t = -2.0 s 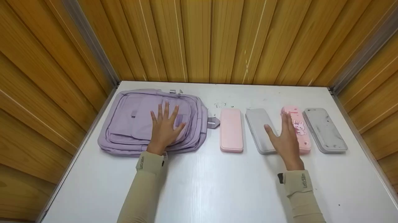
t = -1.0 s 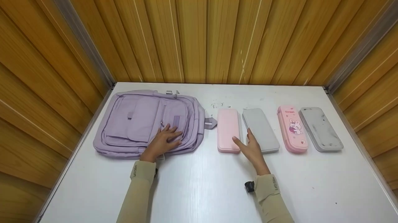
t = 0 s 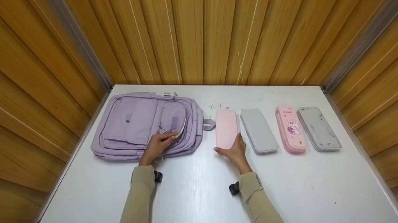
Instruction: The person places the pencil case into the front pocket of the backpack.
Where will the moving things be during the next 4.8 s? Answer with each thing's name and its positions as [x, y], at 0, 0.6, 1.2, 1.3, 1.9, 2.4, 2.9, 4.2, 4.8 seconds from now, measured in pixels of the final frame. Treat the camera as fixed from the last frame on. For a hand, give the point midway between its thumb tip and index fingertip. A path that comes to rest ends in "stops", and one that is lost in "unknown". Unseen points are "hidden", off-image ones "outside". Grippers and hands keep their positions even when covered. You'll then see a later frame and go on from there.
plain pink pencil case: [227, 130] [227, 129] [229, 127] [229, 125] [228, 122] [223, 115] [214, 113] [198, 116] [190, 116]
left hand: [179, 137] [173, 134] [166, 133] [164, 132] [155, 131] [148, 131] [144, 132] stops
right hand: [231, 143] [234, 142] [237, 140] [238, 139] [239, 133] [238, 127] [232, 122] [214, 122] [208, 122]

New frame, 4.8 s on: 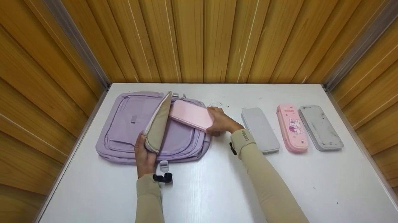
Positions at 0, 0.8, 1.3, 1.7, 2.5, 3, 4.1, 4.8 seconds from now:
plain pink pencil case: [192, 116] [187, 116] [187, 115] [186, 115] [185, 115] stops
right hand: [210, 122] [208, 120] [207, 120] [204, 119] [202, 120] [202, 119] [193, 118] [194, 117]

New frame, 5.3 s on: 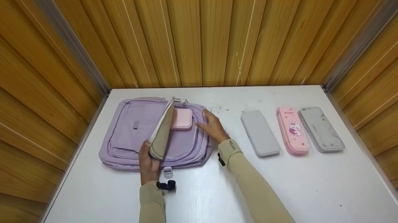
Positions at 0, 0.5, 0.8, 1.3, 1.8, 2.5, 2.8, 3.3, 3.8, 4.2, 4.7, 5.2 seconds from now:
plain light grey pencil case: [261, 133] [261, 133] [261, 133] [261, 133] [261, 133] [259, 133] [260, 132] [260, 132] [259, 131] [259, 130] [256, 126] [250, 122]
right hand: [203, 118] [221, 115] [234, 115] [253, 123] [267, 134] [270, 146] stops

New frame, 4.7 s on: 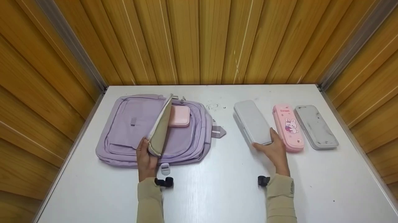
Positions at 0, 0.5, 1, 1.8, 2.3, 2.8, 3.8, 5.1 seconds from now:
plain light grey pencil case: [253, 123] [247, 119] [236, 116] [218, 124] [210, 132] [203, 135] [187, 138] [181, 139]
right hand: [266, 138] [261, 134] [254, 129] [240, 132] [231, 135] [224, 137] [210, 140] [198, 141]

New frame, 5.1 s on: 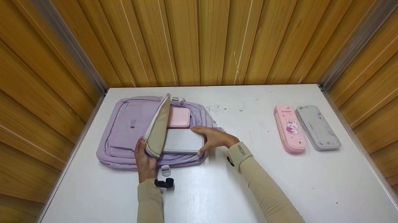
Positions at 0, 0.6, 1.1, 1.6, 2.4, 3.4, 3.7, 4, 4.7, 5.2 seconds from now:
right hand: [199, 142] [206, 140] [203, 141] [200, 141] [193, 140] [184, 141] [185, 141] [192, 138] [232, 123] [271, 120]

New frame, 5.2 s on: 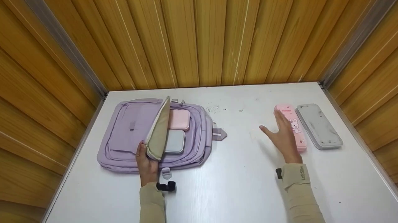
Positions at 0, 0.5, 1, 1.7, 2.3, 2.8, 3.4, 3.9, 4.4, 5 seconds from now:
pink bunny pencil case: [292, 127] [292, 127] [290, 127] [290, 127] [287, 127] [283, 127] [275, 125] [267, 121] [257, 121] [245, 121]
right hand: [271, 120] [295, 129] [299, 137] [300, 142] [299, 141] [296, 141] [291, 139] [285, 135] [277, 134] [266, 132]

